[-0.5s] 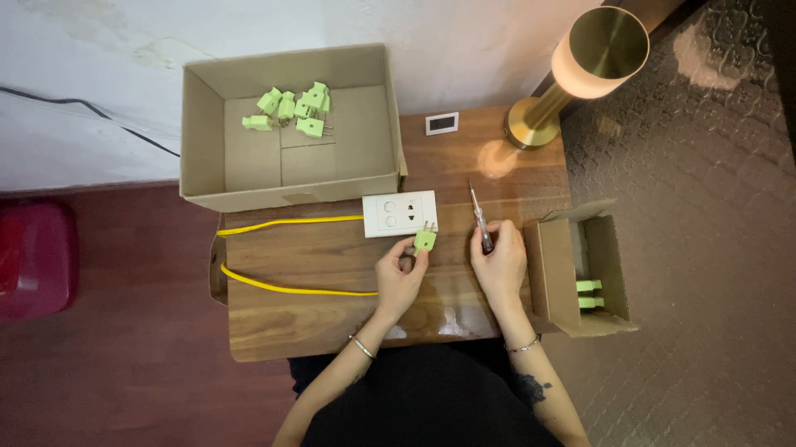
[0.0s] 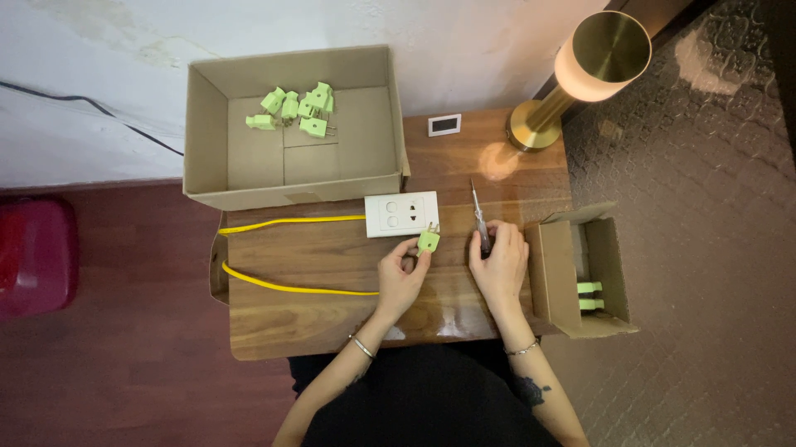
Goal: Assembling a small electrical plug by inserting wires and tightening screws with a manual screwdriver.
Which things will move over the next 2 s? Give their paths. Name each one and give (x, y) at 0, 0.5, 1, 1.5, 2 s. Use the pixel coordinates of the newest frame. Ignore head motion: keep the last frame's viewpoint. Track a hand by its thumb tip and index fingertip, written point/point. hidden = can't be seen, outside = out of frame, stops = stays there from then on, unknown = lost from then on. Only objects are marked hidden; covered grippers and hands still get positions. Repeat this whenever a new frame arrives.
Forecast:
green plug with yellow cable: (428, 241) (437, 242) (436, 224) (415, 215) (414, 211)
left hand: (425, 253)/(425, 241) (433, 258)/(429, 251) (426, 269)/(428, 261) (396, 232)/(388, 220) (402, 226)/(390, 204)
right hand: (478, 236)/(488, 230) (443, 260)/(434, 248) (439, 230)/(423, 223) (409, 223)/(405, 210) (404, 218)/(407, 205)

